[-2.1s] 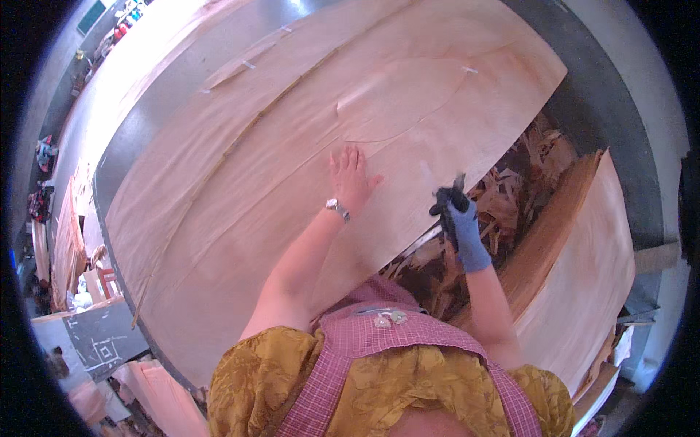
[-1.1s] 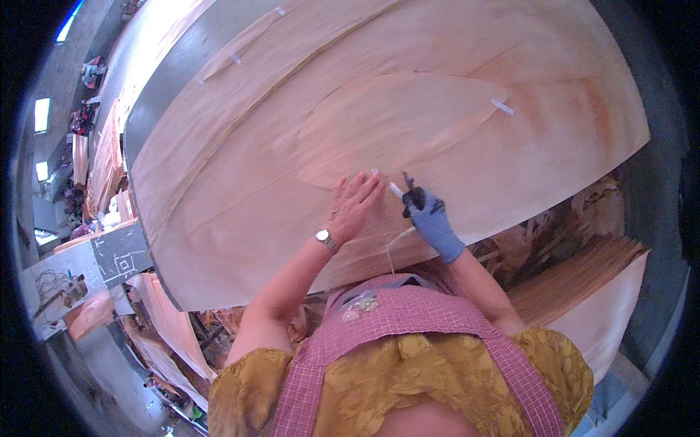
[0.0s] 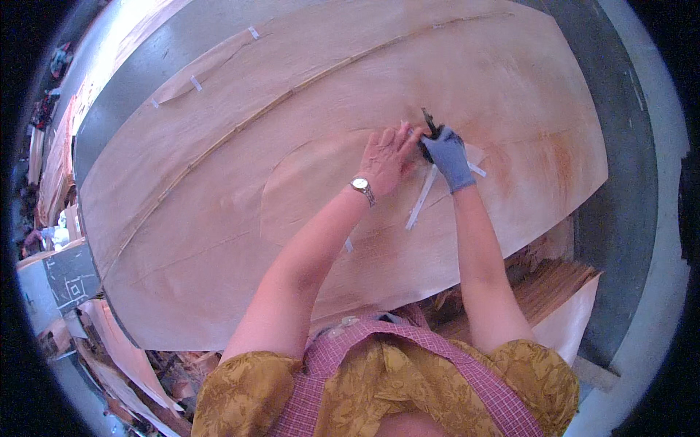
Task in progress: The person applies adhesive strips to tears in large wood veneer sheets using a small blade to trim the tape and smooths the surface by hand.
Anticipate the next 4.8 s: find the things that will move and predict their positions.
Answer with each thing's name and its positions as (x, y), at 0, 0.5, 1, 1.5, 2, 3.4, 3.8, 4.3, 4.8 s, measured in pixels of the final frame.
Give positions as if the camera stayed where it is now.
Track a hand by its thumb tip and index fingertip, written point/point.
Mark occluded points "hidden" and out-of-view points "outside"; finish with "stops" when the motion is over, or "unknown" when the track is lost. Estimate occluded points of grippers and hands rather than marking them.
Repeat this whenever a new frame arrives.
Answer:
small dark blade: (430, 122) (398, 129) (337, 131) (279, 159) (269, 207) (447, 150) (385, 220) (131, 279) (119, 303)
white adhesive tape strip: (423, 194) (373, 144) (356, 187) (308, 208) (263, 184) (263, 184) hidden hidden hidden
left hand: (410, 166)/(418, 132) (357, 176)/(352, 145) (321, 166)/(315, 143) (282, 200)/(264, 177) (236, 226)/(220, 213) (279, 258)/(251, 239) (220, 369)/(223, 370) (202, 402)/(205, 401) (167, 388)/(170, 390)
right hand: (421, 135)/(432, 139) (383, 154)/(380, 150) (343, 143)/(353, 141) (282, 174)/(296, 168) (279, 222)/(282, 216) (433, 165)/(437, 148) (368, 226)/(378, 218) (135, 287)/(134, 279) (120, 305)/(118, 299)

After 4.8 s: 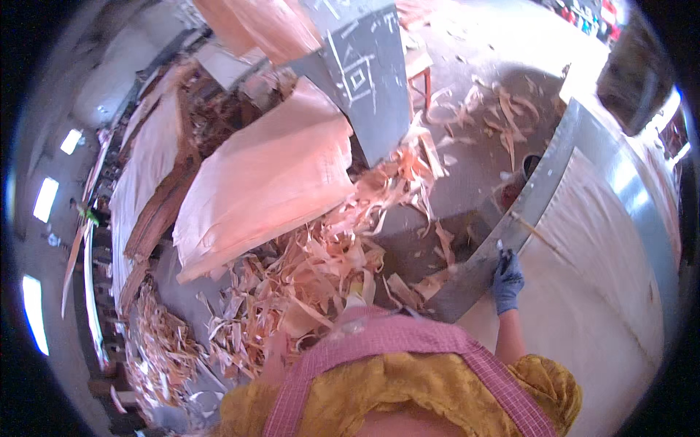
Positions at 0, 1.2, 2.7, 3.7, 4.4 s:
large wood veneer sheet: (591, 295) (591, 295) (581, 378) (581, 383) (581, 383)
small dark blade: (502, 251) (523, 252) (484, 287) (565, 404) (589, 415)
left hand: (286, 313)/(292, 324) (532, 187)/(540, 187) (504, 366)/(505, 366) (584, 286)/(595, 283) (583, 282)/(595, 282)
right hand: (506, 258)/(510, 251) (514, 249)/(525, 257) (480, 280)/(481, 303) (564, 400)/(565, 406) (586, 415)/(582, 419)

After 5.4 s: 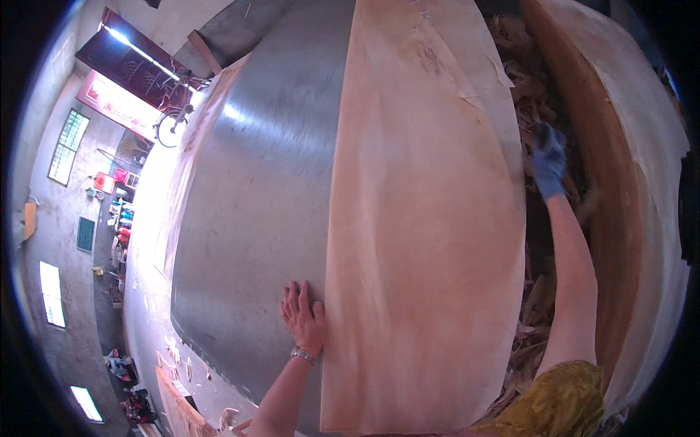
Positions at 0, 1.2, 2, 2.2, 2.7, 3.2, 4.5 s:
large wood veneer sheet: (427, 147) (427, 147) (427, 147) (427, 147) (427, 147) (430, 162) (642, 204)
small dark blade: (539, 131) (446, 74) hidden hidden hidden outside hidden
left hand: (316, 306)/(303, 285) (318, 310)/(304, 287) (320, 301)/(306, 282) (316, 297)/(299, 279) outside outside (529, 422)/(548, 400)
right hand: (539, 136)/(545, 125) (451, 78)/(459, 79) (566, 338)/(575, 327) (531, 418)/(538, 410) outside outside/(372, 430) unknown

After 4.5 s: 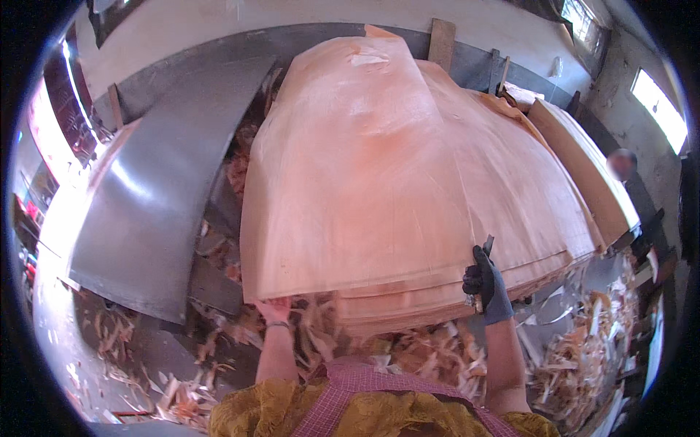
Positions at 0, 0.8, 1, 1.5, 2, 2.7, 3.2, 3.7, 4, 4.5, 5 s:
large wood veneer sheet: (355, 158) (439, 151) (437, 149) (426, 150) (426, 148) (412, 196) (420, 218) (435, 215) (445, 198) (433, 165) (433, 165)
long thin bamboo stick: (454, 169) (542, 153) (543, 151) (529, 209) (521, 215) hidden hidden (519, 220) (523, 219) (539, 244) (563, 260)
small dark blade: (487, 247) (570, 228) (567, 221) (540, 235) (531, 244) (535, 252) (533, 256) (534, 258) (537, 267) (559, 299) (580, 347)
left hand: (251, 294)/(273, 285) (370, 262)/(377, 262) (372, 261)/(374, 257) (358, 270)/(356, 264) (358, 268)/(354, 265) (344, 283)/(340, 286) (345, 297)/(344, 301) (360, 290)/(351, 292) (447, 280)/(434, 262) (443, 277)/(426, 260) (443, 275)/(429, 262)
right hand: (480, 250)/(483, 262) (565, 229)/(565, 237) (563, 224)/(563, 232) (540, 239)/(539, 245) (530, 246)/(532, 241) (531, 254)/(533, 248) (529, 258)/(533, 251) (528, 260)/(534, 254) (532, 266)/(540, 260) (557, 299)/(558, 302) (576, 346)/(577, 347)

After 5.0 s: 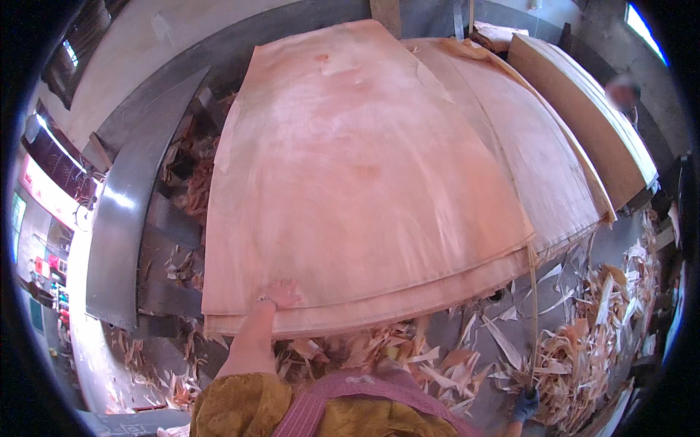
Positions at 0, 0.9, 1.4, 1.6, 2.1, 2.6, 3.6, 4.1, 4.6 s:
long thin bamboo stick: (532, 257) (325, 224) (367, 208) (359, 211) (329, 208) (338, 199) (254, 203) (302, 191) (257, 170)
small dark blade: (530, 391) (398, 388) (418, 380) (405, 374) (392, 367) (395, 363) (354, 325) (375, 332) (345, 288)
small veneer scrap: (323, 59) (323, 59) (323, 59) (323, 59) (282, 93) (293, 93) (161, 114) (153, 162) hidden
left hand: (302, 296)/(296, 278) (303, 311)/(303, 296) (301, 314)/(301, 299) (303, 313)/(305, 299) (303, 314)/(303, 299) (296, 320)/(295, 305) (280, 336)/(276, 320) (275, 347)/(271, 331) (269, 350)/(264, 344)
right hand: (524, 388)/(528, 389) (386, 385)/(395, 388) (406, 377)/(409, 384) (394, 375)/(397, 383) (384, 365)/(387, 374) (382, 362)/(387, 370) (342, 327)/(355, 338) (365, 335)/(376, 339) (331, 291)/(345, 297)

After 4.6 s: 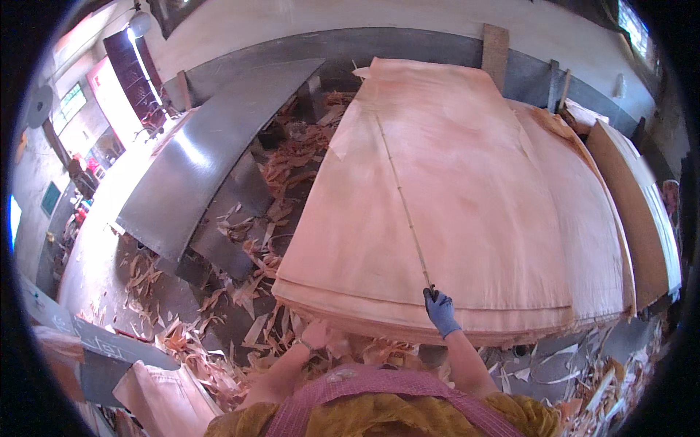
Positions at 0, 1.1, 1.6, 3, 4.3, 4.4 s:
long thin bamboo stick: (394, 169) (338, 127) (380, 112) (225, 173) (185, 156) (185, 156)
small dark blade: (433, 292) (357, 204) (399, 191) (227, 248) (250, 234) (259, 220)
left hand: (330, 332)/(326, 325) (231, 340)/(232, 340) (221, 331)/(221, 333) (157, 323)/(158, 326) (179, 218)/(176, 208) (187, 205)/(184, 195)
right hand: (422, 291)/(428, 301) (352, 205)/(355, 217) (391, 193)/(391, 204) (219, 244)/(224, 248) (243, 236)/(248, 238) (253, 223)/(255, 224)

